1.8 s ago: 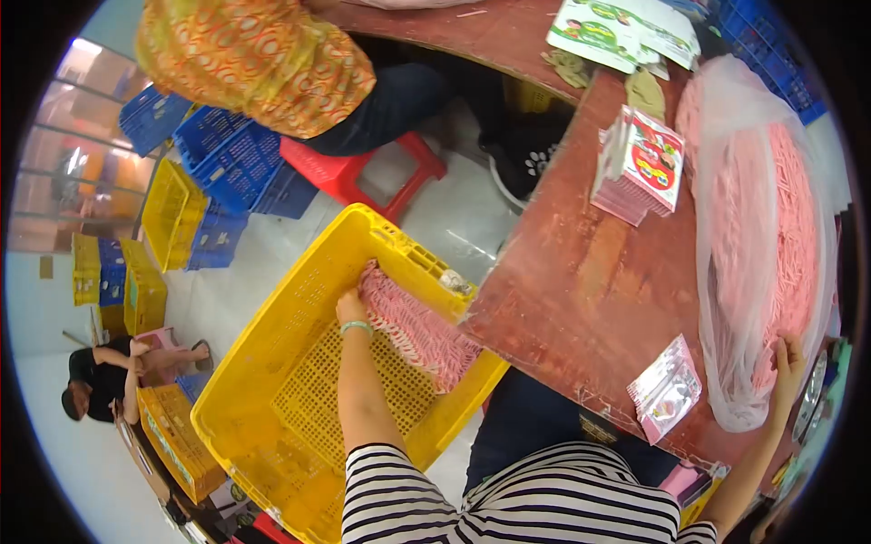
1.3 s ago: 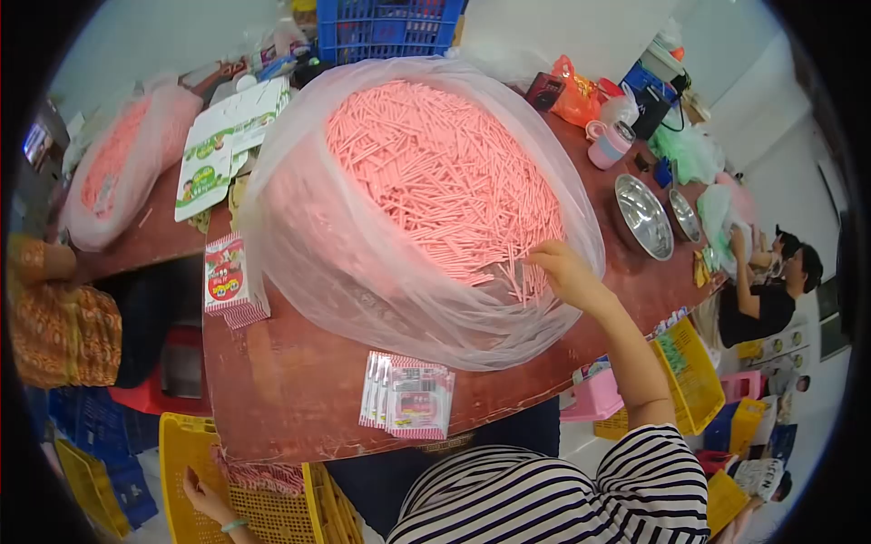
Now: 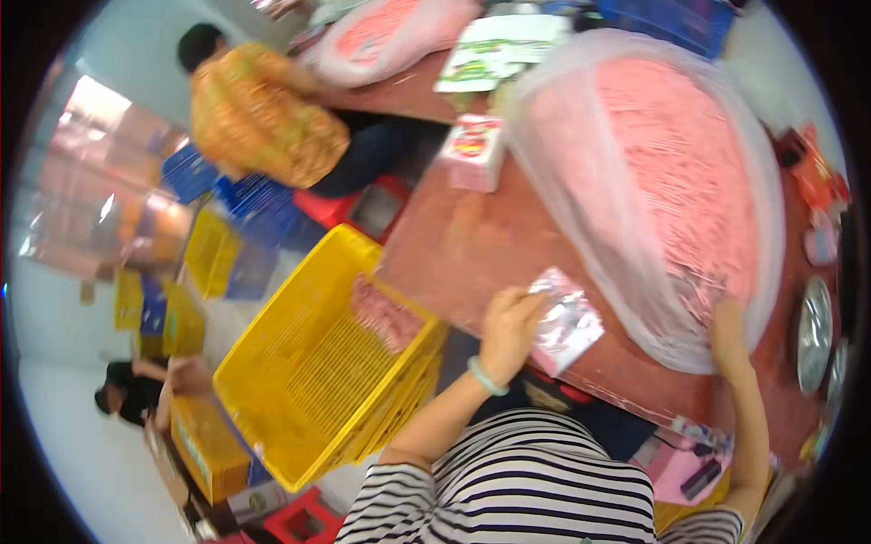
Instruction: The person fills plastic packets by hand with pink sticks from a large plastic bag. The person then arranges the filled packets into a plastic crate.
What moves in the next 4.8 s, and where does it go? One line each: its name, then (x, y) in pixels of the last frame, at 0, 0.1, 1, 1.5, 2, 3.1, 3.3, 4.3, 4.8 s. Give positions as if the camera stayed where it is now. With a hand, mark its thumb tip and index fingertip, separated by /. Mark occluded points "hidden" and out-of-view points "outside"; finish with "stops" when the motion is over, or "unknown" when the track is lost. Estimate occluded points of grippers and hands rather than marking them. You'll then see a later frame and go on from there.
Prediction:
clear pink-edged plastic packet: (565, 330) (562, 330) (632, 358) (673, 344) (682, 337) (679, 303) (675, 305) (686, 328) (685, 327)
small bunch of pink sticks: hidden hidden (730, 303) (731, 300) (745, 315) (687, 313) (679, 315) (690, 336) (685, 336)
small bunch of pink sticks: hidden hidden hidden hidden hidden (705, 295) (705, 297) (725, 324) hidden
left hand: (541, 311)/(543, 296) (529, 308)/(533, 294) (646, 337)/(655, 334) (679, 335)/(679, 331) (686, 333)/(691, 327) (685, 305)/(694, 292) (676, 302)/(686, 294) (680, 312)/(688, 319) (677, 307)/(685, 315)
right hand: (711, 322)/(714, 308) (711, 323)/(712, 316) (730, 292)/(726, 302) (744, 271)/(721, 275) (745, 302)/(712, 284) (700, 318)/(708, 310) (706, 315)/(712, 309) (734, 323)/(736, 317) (726, 324)/(730, 316)

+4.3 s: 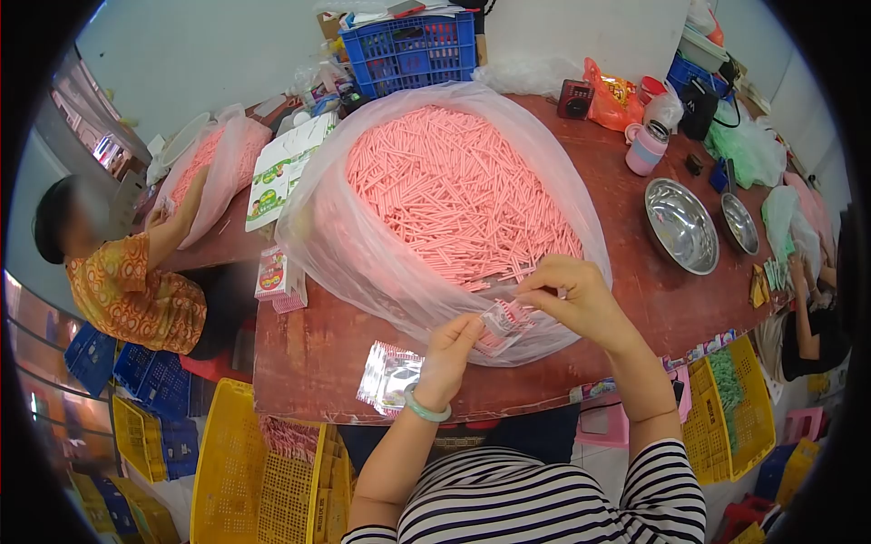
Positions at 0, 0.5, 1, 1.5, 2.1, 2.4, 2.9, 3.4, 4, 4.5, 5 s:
clear pink-edged plastic packet: (501, 326) (498, 327) (486, 317) (364, 395) (260, 429) hidden hidden hidden hidden hidden hidden
large plastic bag of pink sticks: (448, 218) (448, 218) (448, 218) (448, 218) (448, 218) (448, 218) (448, 218) (458, 217) (468, 215) (451, 217) (449, 216)
left hand: (479, 321)/(496, 320) (473, 318)/(491, 318) (463, 309)/(479, 313) (359, 400)/(357, 384) (251, 437)/(251, 437) (271, 437)/(271, 439) (214, 410)/(208, 402) (490, 368)/(505, 326) (477, 348)/(492, 332) (461, 343)/(467, 330) (416, 349)/(415, 318)
right hand: (525, 300)/(523, 294) (517, 306)/(515, 298) (505, 316)/(502, 304) (385, 383)/(371, 376) (447, 275)/(443, 269) (473, 277)/(469, 273) (559, 273)/(549, 266) (577, 322)/(577, 288) (593, 311)/(589, 282) (548, 326)/(536, 312) (536, 354)/(539, 325)

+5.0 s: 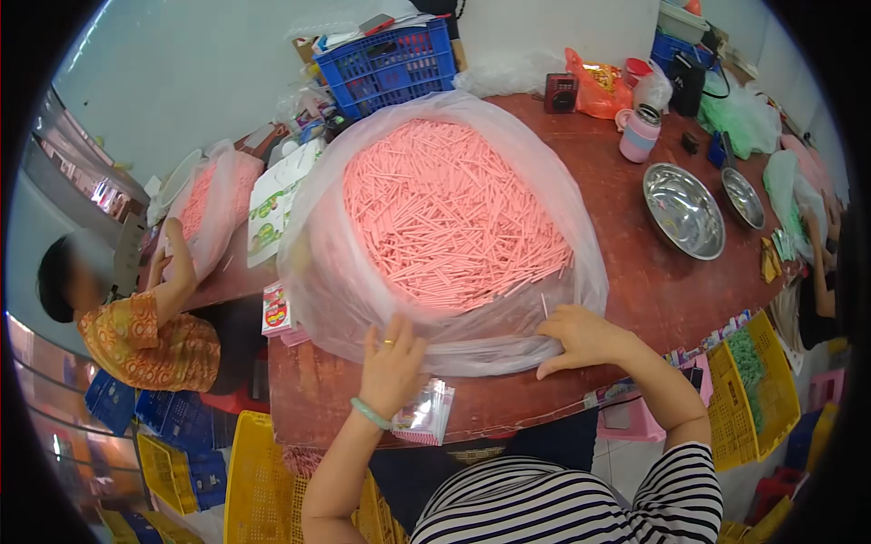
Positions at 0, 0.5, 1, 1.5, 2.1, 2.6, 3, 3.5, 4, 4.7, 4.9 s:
clear pink-edged plastic packet: (423, 411) (423, 411) (423, 411) (423, 411) (415, 409) (394, 412) (384, 417) (481, 376) (480, 379) (485, 373) (494, 367)
left hand: (424, 372)/(419, 342) (504, 390)/(500, 338) (436, 399)/(430, 383) (412, 411)/(383, 402) (409, 408)/(392, 405) (392, 412)/(384, 411) (384, 417)/(379, 420) (478, 363)/(483, 347) (477, 364)/(480, 353) (482, 360)/(487, 346) (492, 352)/(496, 340)
right hand: (544, 366)/(546, 336) (539, 275)/(521, 260) (528, 295)/(513, 273) (511, 294)/(508, 283) (513, 300)/(521, 286) (507, 307)/(519, 293) (524, 296)/(528, 285) (529, 272)/(529, 282) (521, 275)/(525, 288) (536, 257)/(546, 277) (540, 239)/(532, 258)

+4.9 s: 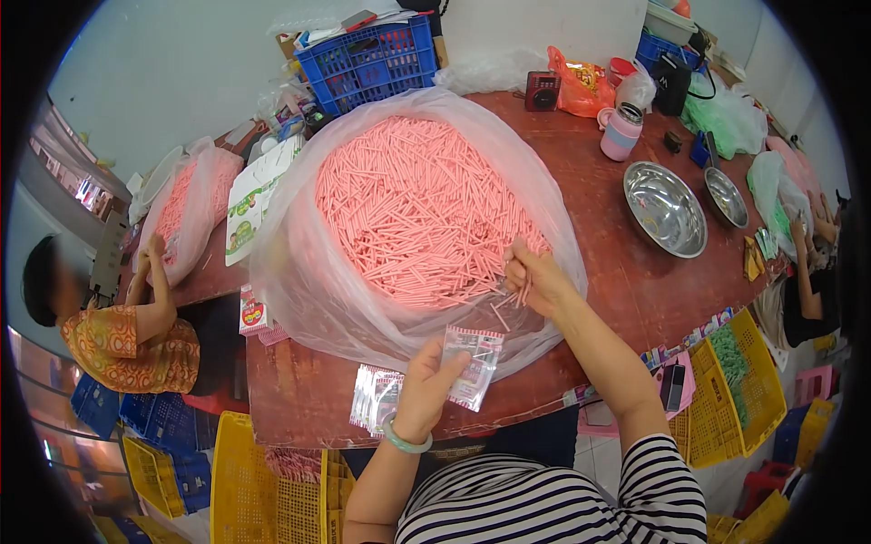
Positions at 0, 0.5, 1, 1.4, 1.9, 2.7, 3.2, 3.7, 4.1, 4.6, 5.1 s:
clear pink-edged plastic packet: (470, 366) (495, 350) (498, 350) (501, 348) (503, 341) (512, 310) (484, 343) (230, 474) (265, 458) hidden hidden
small bunch of pink sticks: (521, 282) (513, 288) (518, 288) (516, 297) (515, 304) (512, 319) (487, 351) hidden hidden hidden hidden
left hand: (467, 351)/(471, 339) (485, 346)/(480, 354) (486, 341)/(484, 353) (490, 337)/(489, 348) (494, 335)/(492, 344) (501, 310)/(507, 306) (492, 339)/(494, 321) (231, 482)/(229, 479) (261, 467)/(262, 466) (277, 452)/(281, 449) (230, 445)/(225, 438)
right hand: (517, 236)/(509, 256) (521, 240)/(492, 263) (532, 236)/(497, 257) (518, 256)/(490, 280) (514, 274)/(481, 297) (519, 279)/(505, 236) (493, 322)/(485, 310) (461, 287)/(456, 283) (463, 289)/(459, 286) (474, 300)/(472, 294) (501, 271)/(506, 261)

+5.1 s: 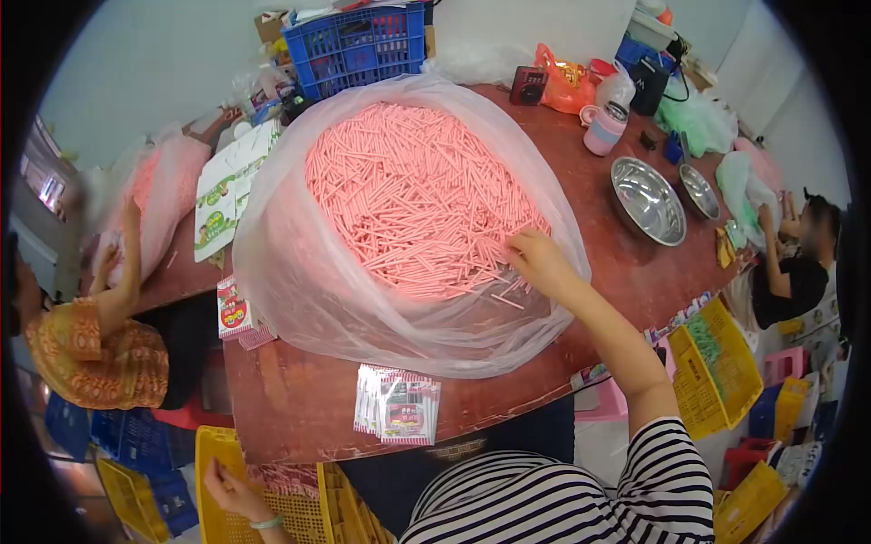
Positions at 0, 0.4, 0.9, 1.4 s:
clear pink-edged plastic packet: (406, 409) (406, 409) (395, 404) (382, 403)
left hand: (218, 468)/(211, 460) (372, 414)/(360, 406) (391, 409)/(378, 410) (366, 418)/(368, 408)
right hand: (507, 258)/(511, 247) (482, 264)/(494, 252) (493, 264)/(492, 253) (494, 261)/(500, 254)

